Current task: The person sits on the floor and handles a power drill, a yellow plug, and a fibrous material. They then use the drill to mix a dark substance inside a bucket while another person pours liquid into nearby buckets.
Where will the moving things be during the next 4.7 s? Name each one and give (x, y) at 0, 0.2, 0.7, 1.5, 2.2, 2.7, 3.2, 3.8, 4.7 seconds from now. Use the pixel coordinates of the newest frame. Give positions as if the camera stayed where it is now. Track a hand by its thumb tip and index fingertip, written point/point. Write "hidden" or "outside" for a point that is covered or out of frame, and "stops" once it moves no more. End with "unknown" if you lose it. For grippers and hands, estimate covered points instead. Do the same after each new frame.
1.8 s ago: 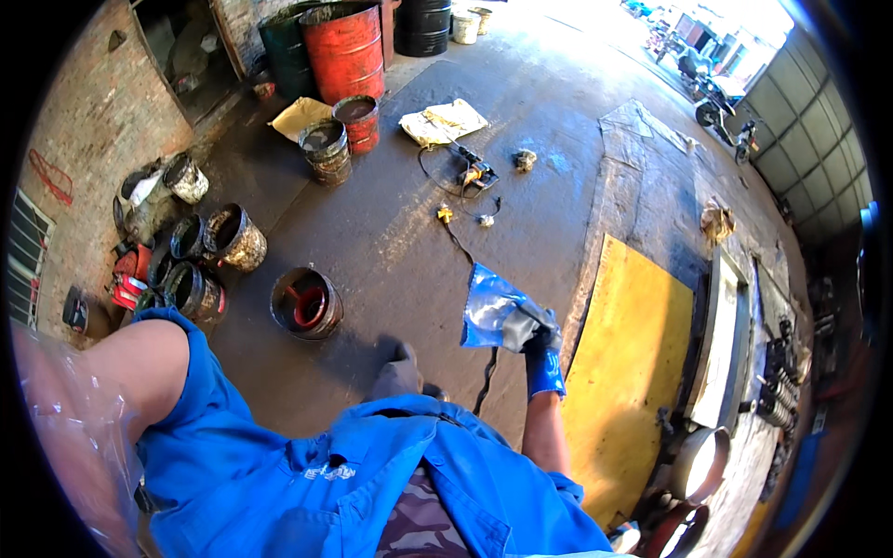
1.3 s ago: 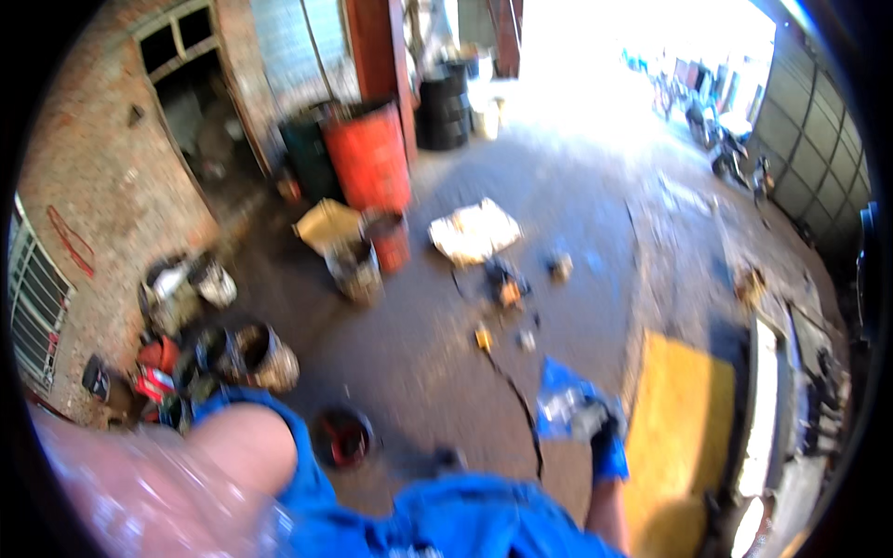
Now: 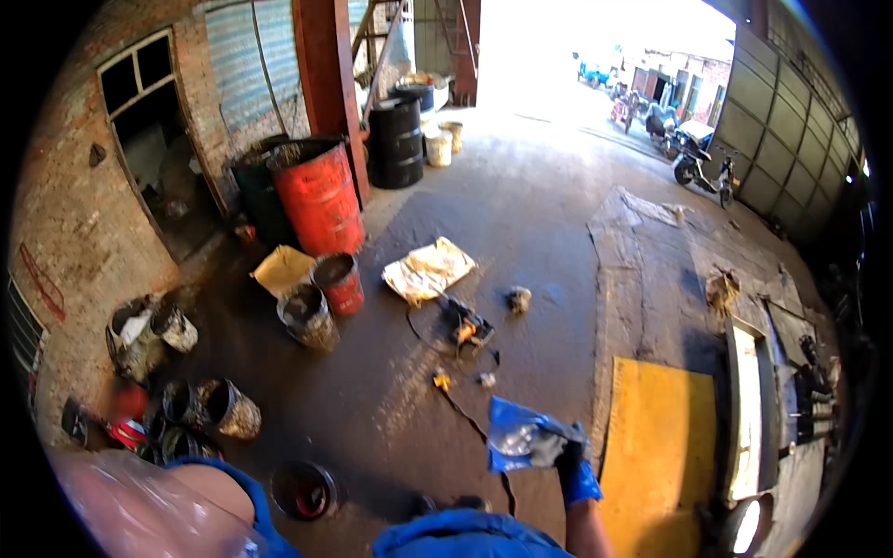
right hand: (570, 426)/(558, 433) (565, 422)/(558, 429) (563, 416)/(553, 423) (565, 407)/(550, 412) unknown

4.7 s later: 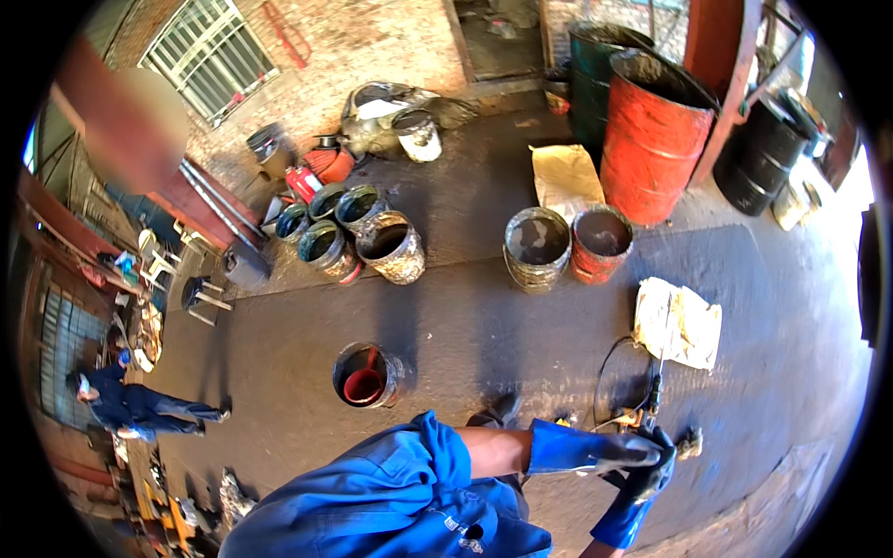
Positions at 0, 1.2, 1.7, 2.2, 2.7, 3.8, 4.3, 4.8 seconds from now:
black drill power cord with plug: (619, 461) (619, 461) (626, 463) (650, 459) (650, 459) (613, 465) (627, 448) (608, 471)
small white tuft of fibres: hidden (583, 469) (617, 496) (612, 487) (604, 477) (599, 457) stops
left hand: (660, 452)/(664, 467) (573, 408)/(573, 410) (613, 394)/(613, 394) (588, 404)/(589, 402) (592, 448)/(599, 441) (602, 450)/(602, 452) (573, 468)/(576, 465) (591, 444)/(588, 442)
right hand: (662, 444)/(653, 430) (573, 467)/(573, 480) (617, 498)/(615, 497) (609, 492)/(610, 502) (598, 486)/(598, 485) (606, 475)/(610, 484) (602, 468)/(603, 465) (605, 478)/(604, 482)

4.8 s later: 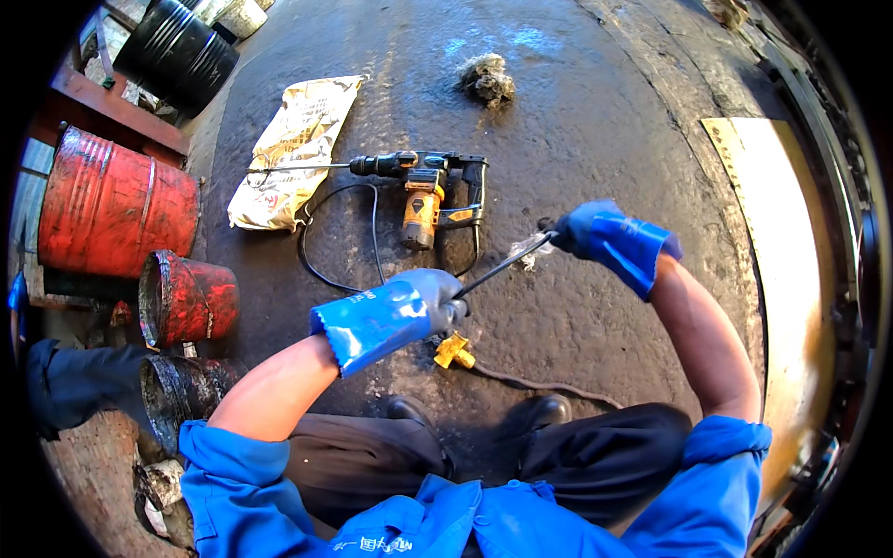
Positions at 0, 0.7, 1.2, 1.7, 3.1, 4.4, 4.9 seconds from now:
black drill power cord with plug: (544, 232) (471, 242) (340, 82) (241, 89) (120, 133) (395, 377) (406, 387)
yellow extension cord socket: (453, 352) (453, 352) (453, 352) (447, 356) (462, 349) (467, 331) (484, 315)
thin scrap of white threads: hidden (494, 227) (560, 135) (603, 74) stops
left hand: (460, 307)/(460, 311) (446, 292)/(462, 286) (345, 201)/(361, 195) (251, 191)/(267, 180) (164, 268)/(174, 244) (331, 383)/(324, 370) (408, 386)/(392, 377)
right hand: (558, 239)/(567, 239) (505, 302)/(494, 299) (606, 161)/(616, 155) (462, 371)/(456, 335) (478, 353)/(468, 317) (486, 349)/(492, 329) (499, 329)/(495, 333)

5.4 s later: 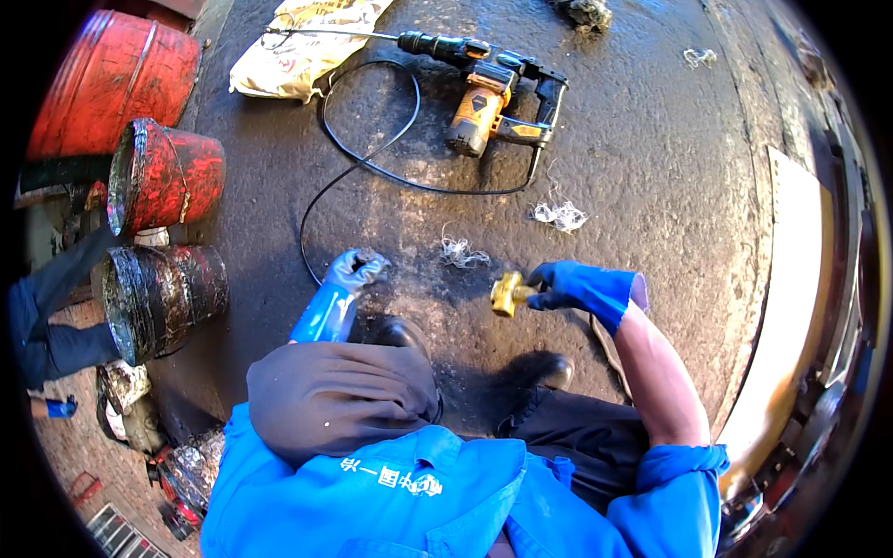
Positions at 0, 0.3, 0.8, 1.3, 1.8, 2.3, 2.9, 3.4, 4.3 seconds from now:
black drill power cord with plug: (366, 262) (370, 229) (408, 236) (426, 237) (373, 226) (400, 156) (404, 164) (420, 159) hidden
large dirty wad of cotton fibres: (586, 13) (586, 13) (586, 13) (586, 13) (586, 13) (586, 13) outside (640, 78) (453, 193)
small white tuft of fibres: (560, 216) (556, 210) (476, 215) (439, 217) (554, 207) (564, 211) stops
left hand: (363, 265)/(363, 262) (373, 249)/(385, 228) (405, 263)/(422, 243) (422, 265)/(435, 260) (382, 232)/(393, 228) (419, 158)/(426, 159) (422, 165)/(430, 172) (434, 164)/(435, 165) (509, 272)/(526, 264)
right hand: (527, 292)/(529, 274) (565, 216)/(580, 205) (496, 219)/(493, 222) (438, 243)/(452, 241) (563, 221)/(574, 216) (603, 85)/(622, 92) (585, 25)/(600, 4) (671, 110)/(665, 100) (515, 282)/(492, 197)

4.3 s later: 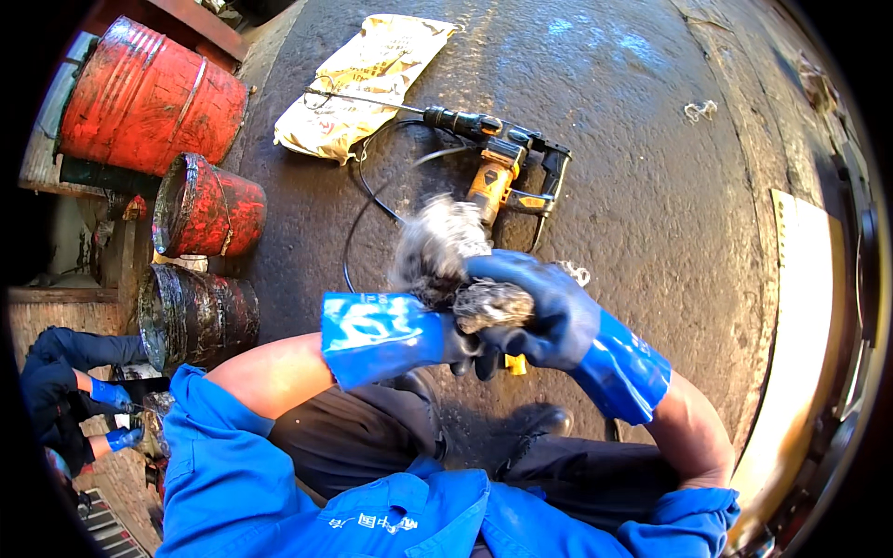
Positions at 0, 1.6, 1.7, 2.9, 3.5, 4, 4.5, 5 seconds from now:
black drill power cord with plug: hidden (474, 280) (477, 280) (498, 274) (508, 283) (504, 279) (510, 312) (520, 301)
large dirty wad of cotton fibres: (453, 262) (567, 316) (588, 314) (557, 277) (541, 289) (565, 301) (543, 260) (545, 262)
left hand: (502, 325)/(518, 319) (474, 298)/(486, 304) (473, 292)/(486, 298) (493, 296)/(500, 283) (488, 290)/(484, 271) (500, 308)/(493, 304) (515, 339)/(506, 357) (516, 326)/(518, 351)
right hand: (498, 329)/(483, 266) (578, 346)/(558, 310) (591, 344)/(574, 306) (547, 320)/(539, 266) (516, 317)/(529, 305) (578, 311)/(575, 276) (570, 287)/(545, 253) (556, 306)/(531, 261)

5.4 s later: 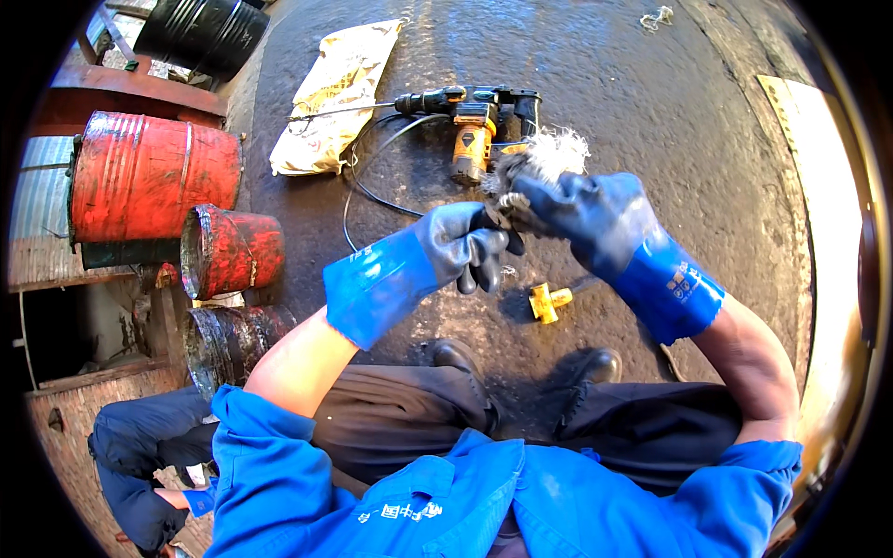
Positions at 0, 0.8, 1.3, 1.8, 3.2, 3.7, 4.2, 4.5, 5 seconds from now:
black drill power cord with plug: (495, 219) (497, 243) (494, 211) (496, 230) (495, 216) (474, 222) (477, 205) (482, 226) (505, 236)
large dirty wad of cotton fibres: (534, 170) (548, 158) (535, 207) (509, 260) (542, 181) (574, 175) (537, 194) (568, 170) (525, 262)
left hand: (509, 231)/(514, 248) (497, 258)/(503, 236) (481, 227)/(486, 212) (469, 238)/(472, 232) (504, 225)/(512, 238) (488, 245)/(501, 234) (492, 215)/(503, 211) (470, 240)/(487, 229) (479, 245)/(481, 237)
right hand: (556, 221)/(522, 183) (577, 179)/(556, 121) (546, 247)/(539, 225) (520, 285)/(517, 266) (570, 218)/(544, 193) (581, 193)/(557, 161) (567, 228)/(541, 205) (590, 178)/(573, 137) (540, 281)/(541, 271)

